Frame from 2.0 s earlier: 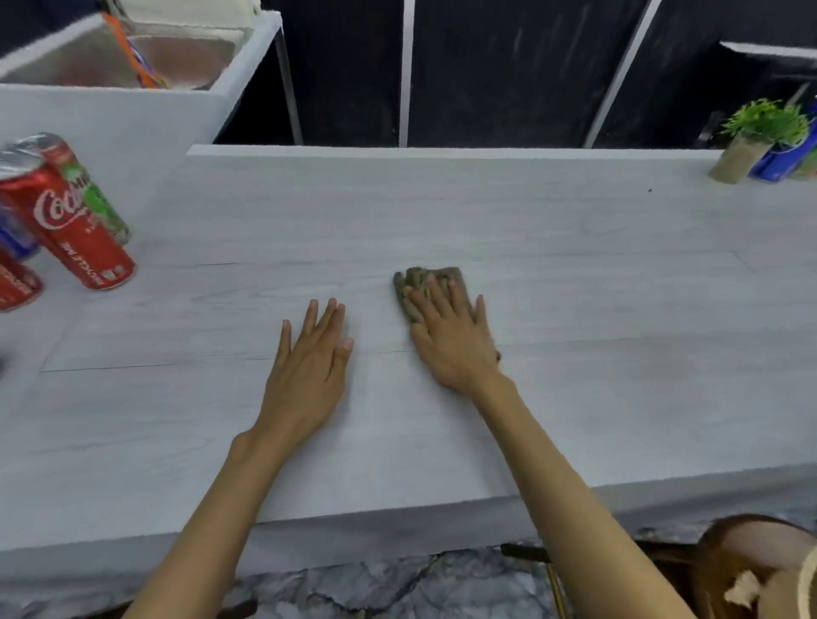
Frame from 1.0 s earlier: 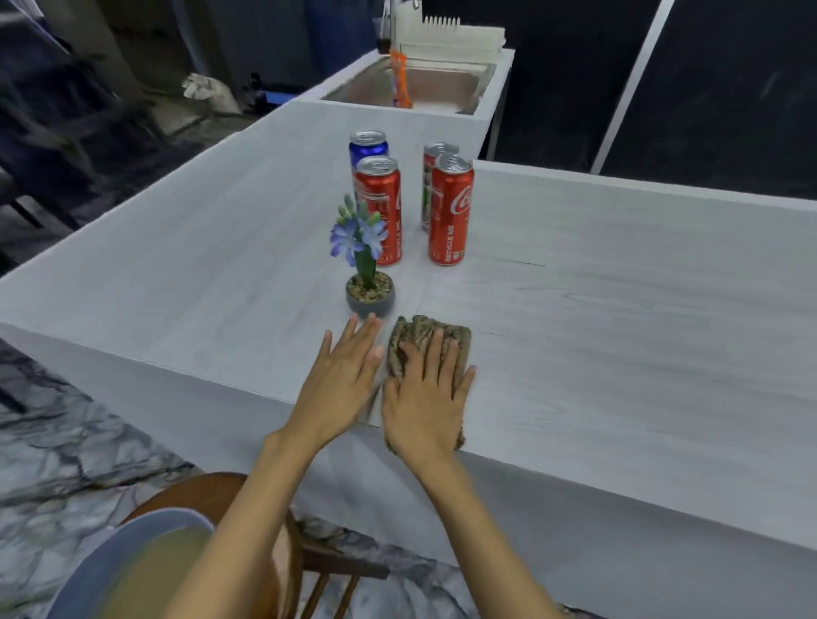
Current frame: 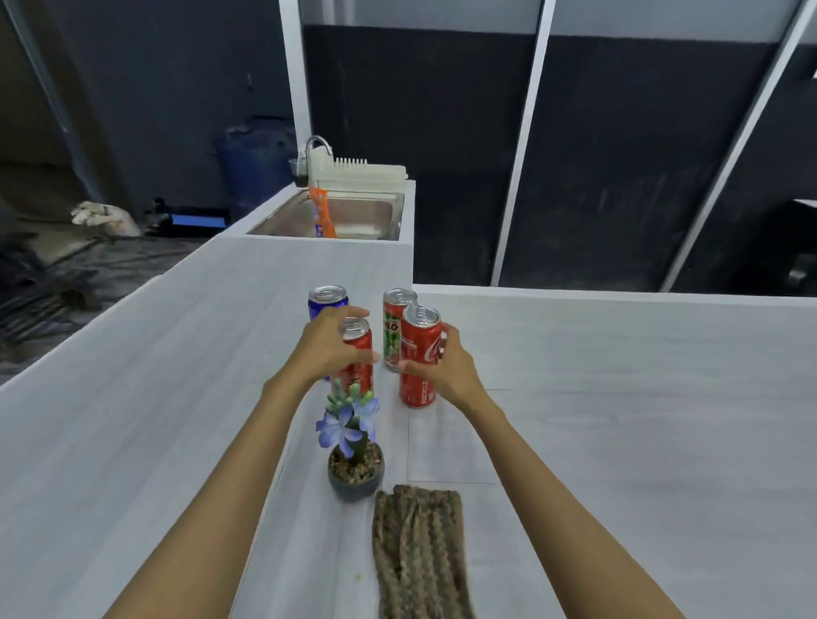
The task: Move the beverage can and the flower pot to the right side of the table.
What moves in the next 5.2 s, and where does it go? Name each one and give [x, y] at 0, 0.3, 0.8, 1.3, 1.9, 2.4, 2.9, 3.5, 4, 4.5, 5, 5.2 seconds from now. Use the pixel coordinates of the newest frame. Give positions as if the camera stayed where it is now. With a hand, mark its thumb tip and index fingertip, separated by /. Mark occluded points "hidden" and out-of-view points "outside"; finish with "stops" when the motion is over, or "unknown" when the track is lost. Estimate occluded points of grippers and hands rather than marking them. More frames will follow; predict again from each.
red Coca-Cola can: [356, 359] [355, 359] [459, 296] [600, 295] [606, 281] [610, 279] stops
red Coca-Cola can: [419, 356] [421, 355] [537, 302] [670, 279] [659, 282] stops
blue Pepsi can: [325, 308] [325, 308] [325, 308] [325, 308] [325, 308] [325, 308] [325, 308] [325, 308] [325, 308] [325, 308] [330, 332] [331, 328]
left hand: [379, 354]/[367, 311] [375, 363]/[363, 313] [491, 285]/[488, 236] [630, 281]/[622, 248] [629, 268]/[621, 242] [633, 274]/[607, 249] [631, 277]/[604, 250] [625, 286]/[596, 262] [609, 283]/[576, 262] [428, 275]/[411, 255] [356, 329]/[317, 304] [353, 327]/[322, 303]
right hand: [394, 363]/[433, 324] [395, 360]/[430, 331] [524, 302]/[549, 278] [662, 278]/[682, 259] [652, 275]/[670, 264] [648, 279]/[665, 262] [649, 281]/[663, 268] [645, 287]/[666, 270] [622, 313]/[611, 305] [445, 328]/[446, 293] [379, 338]/[401, 305] [380, 329]/[401, 305]

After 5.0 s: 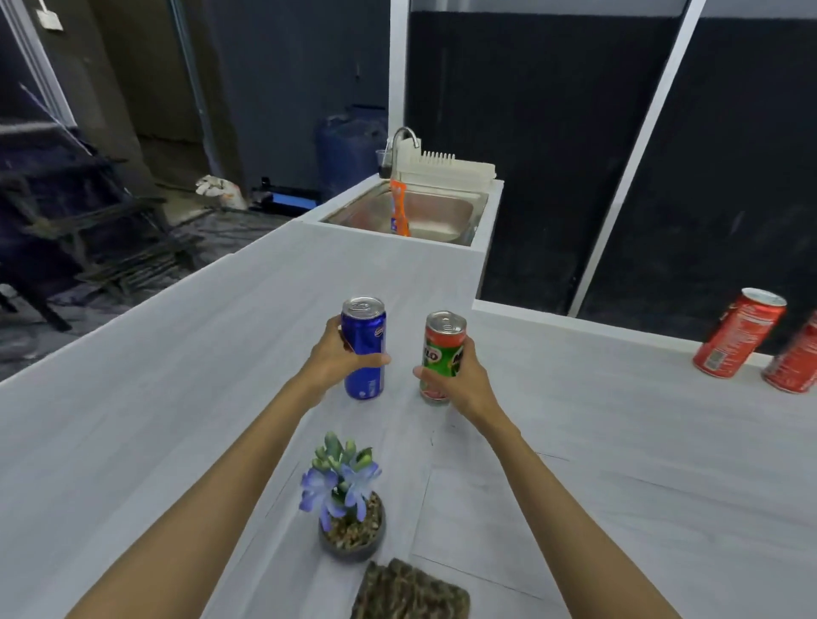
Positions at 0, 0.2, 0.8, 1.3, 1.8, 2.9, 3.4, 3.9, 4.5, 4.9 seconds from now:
blue Pepsi can: [364, 348] [367, 344] [513, 289] [599, 295] [593, 308] [583, 303] stops
green and red Milo can: [442, 356] [442, 353] [587, 307] [678, 312] [664, 316] [646, 318] stops
small gray pot with blue flowers: [349, 513] [349, 513] [349, 513] [349, 513] [349, 513] [349, 513] [349, 513] [484, 512] [495, 483] [507, 393]
left hand: [390, 354]/[355, 316] [388, 349]/[362, 314] [541, 299]/[521, 259] [627, 300]/[597, 272] [617, 311]/[585, 287] [602, 324]/[564, 302] [570, 392]/[556, 369] [490, 531]/[477, 461] [505, 524]/[478, 470] [469, 393]/[470, 378]
right hand: [415, 367]/[449, 331] [418, 356]/[450, 330] [565, 306]/[597, 286] [659, 309]/[687, 293] [646, 314]/[671, 300] [629, 328]/[655, 313] [606, 396]/[608, 381] [548, 457]/[539, 445] [492, 537]/[494, 482] [488, 420]/[509, 387]

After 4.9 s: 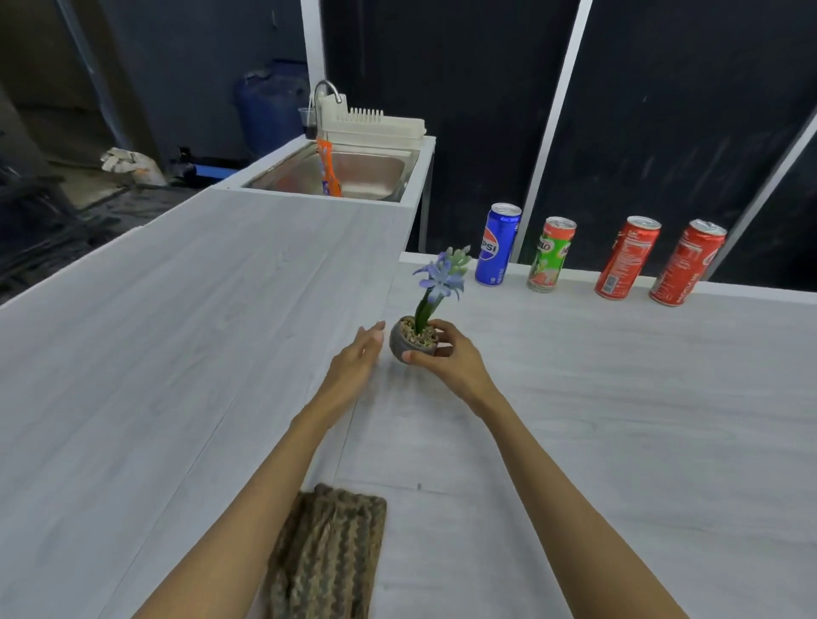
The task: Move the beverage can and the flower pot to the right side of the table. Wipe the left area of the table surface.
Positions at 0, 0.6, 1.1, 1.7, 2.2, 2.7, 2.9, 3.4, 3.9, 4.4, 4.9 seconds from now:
brown patterned rag: [328, 556] [328, 556] [328, 556] [328, 556] [332, 534] [335, 532] [387, 448] [458, 423] [429, 374] [383, 373] [297, 392]
small gray pot with blue flowers: [419, 325] [441, 254] stops
left hand: [382, 329]/[387, 317] [394, 299]/[391, 277] [394, 298]/[393, 278] [359, 357]/[353, 326] [263, 504]/[277, 450] [204, 541]/[209, 479] [204, 532]/[208, 471] [274, 465]/[272, 414] [278, 392]/[274, 357] [259, 361]/[253, 331] [246, 352]/[236, 326]
right hand: [402, 351]/[423, 321] [424, 266]/[451, 255] [424, 268]/[463, 252] [423, 327]/[437, 310] [290, 563]/[308, 506] outside/[266, 528] [314, 481]/[338, 425] [405, 434]/[424, 392] [396, 368]/[401, 338] [353, 353]/[346, 328] [258, 378]/[246, 345]

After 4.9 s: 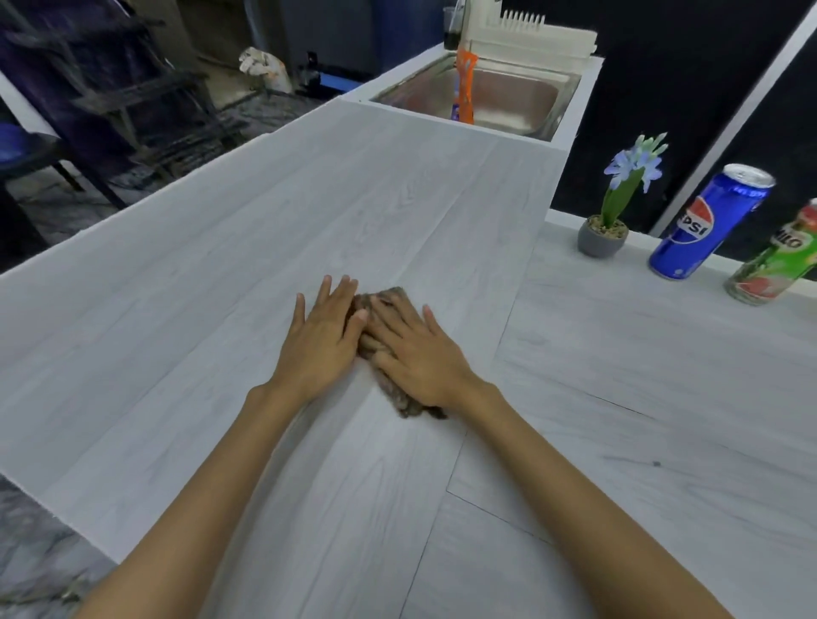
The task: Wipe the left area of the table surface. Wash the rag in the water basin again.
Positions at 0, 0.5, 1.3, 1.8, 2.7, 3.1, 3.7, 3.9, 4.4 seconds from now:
brown patterned rag: [396, 350] [477, 454] [602, 502] [458, 421] [411, 567] [222, 543] outside outside outside
left hand: [362, 310]/[354, 274] [444, 364]/[439, 320] [530, 422]/[515, 371] [383, 468]/[384, 404] outside/[197, 536] outside/[60, 554] outside outside outside
right hand: [370, 344]/[361, 299] [469, 485]/[447, 409] [626, 544]/[604, 447] [441, 435]/[439, 385] outside/[361, 536] [144, 601]/[118, 548] outside outside outside

